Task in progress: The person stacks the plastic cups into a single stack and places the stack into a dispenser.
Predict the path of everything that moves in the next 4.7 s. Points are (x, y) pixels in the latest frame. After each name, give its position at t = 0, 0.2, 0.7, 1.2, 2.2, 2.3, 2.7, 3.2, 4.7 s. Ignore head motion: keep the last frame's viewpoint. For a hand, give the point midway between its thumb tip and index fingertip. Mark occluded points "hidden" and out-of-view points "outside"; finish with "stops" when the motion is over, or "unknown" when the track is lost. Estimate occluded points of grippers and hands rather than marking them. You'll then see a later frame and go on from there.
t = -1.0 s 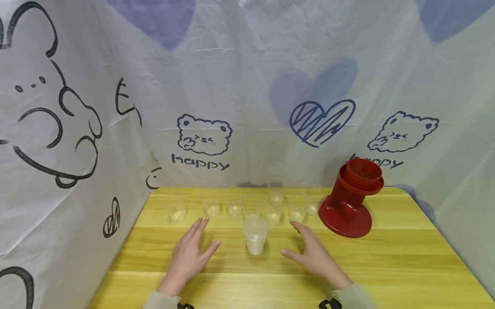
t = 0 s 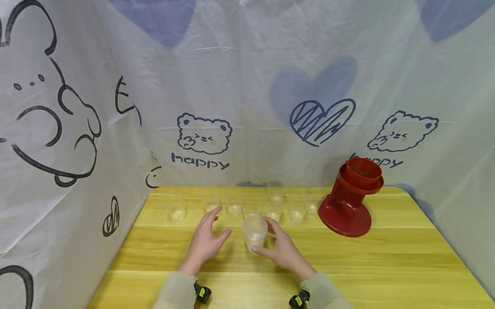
stack of clear plastic cups: (254, 233) (254, 234) (254, 233) (261, 236) stops
clear plastic cup: (252, 209) (252, 209) (252, 209) (252, 209) (248, 217) (247, 219) (244, 221) (244, 221) (235, 219)
left hand: (226, 214) (229, 211) (235, 208) (244, 205) (244, 213) (243, 215) (241, 210) (241, 207) (235, 204)
right hand: (255, 227) (255, 227) (256, 226) (262, 228) stops

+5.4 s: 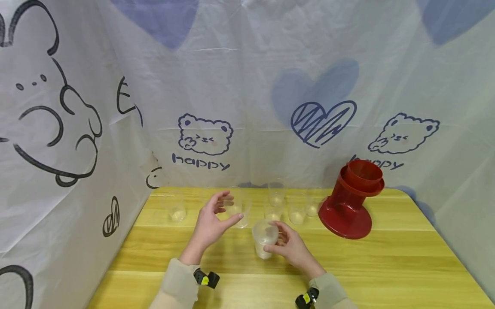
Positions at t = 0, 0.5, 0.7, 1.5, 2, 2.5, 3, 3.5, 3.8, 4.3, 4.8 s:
clear plastic cup: (237, 212) (249, 209) (255, 212) (262, 221) (264, 228) (266, 233) (266, 234) hidden hidden hidden hidden
left hand: (236, 200) (247, 201) (251, 204) (257, 214) (259, 220) (258, 223) (257, 224) (256, 224) (256, 224) (255, 224) (237, 206)

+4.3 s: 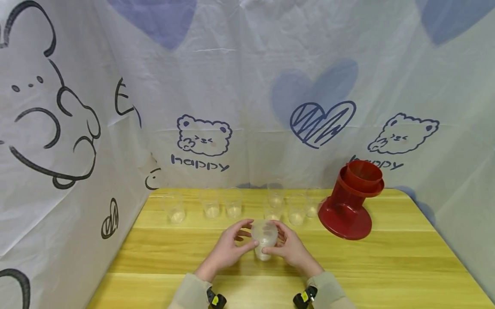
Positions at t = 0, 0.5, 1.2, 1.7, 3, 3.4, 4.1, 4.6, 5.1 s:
clear plastic cup: (234, 205) (234, 205) (234, 205) (233, 207) (236, 218) stops
left hand: (254, 225) (236, 207) (236, 202) (237, 206) (236, 214) (235, 207) (238, 207) (237, 207) (235, 203)

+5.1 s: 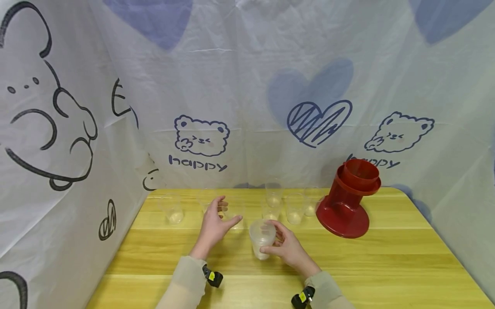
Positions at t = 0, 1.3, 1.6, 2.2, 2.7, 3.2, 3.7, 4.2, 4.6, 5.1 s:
clear plastic cup: (234, 216) (234, 210) (236, 206) (248, 212) (256, 214) (260, 218) (262, 223) (263, 232) stops
left hand: (233, 203) (233, 200) (234, 198) (246, 204) (252, 207) (255, 212) (256, 215) (256, 222) stops

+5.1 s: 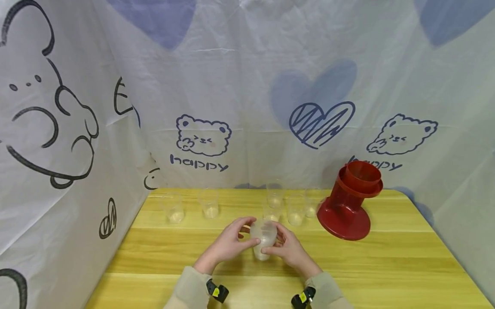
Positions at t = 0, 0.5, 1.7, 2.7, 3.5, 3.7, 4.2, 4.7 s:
left hand: (256, 225) (256, 225) (255, 225) (227, 214) (206, 202) (206, 200) (206, 195) (207, 196)

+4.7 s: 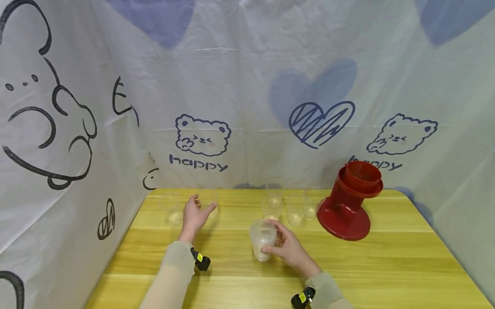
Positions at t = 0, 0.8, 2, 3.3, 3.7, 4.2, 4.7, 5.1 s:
clear plastic cup: (208, 206) (208, 206) (218, 212) (241, 203) (251, 207) (258, 213) (261, 219) (262, 225)
left hand: (207, 196) (207, 195) (215, 196) (236, 194) (245, 200) (253, 205) (255, 210) (255, 214)

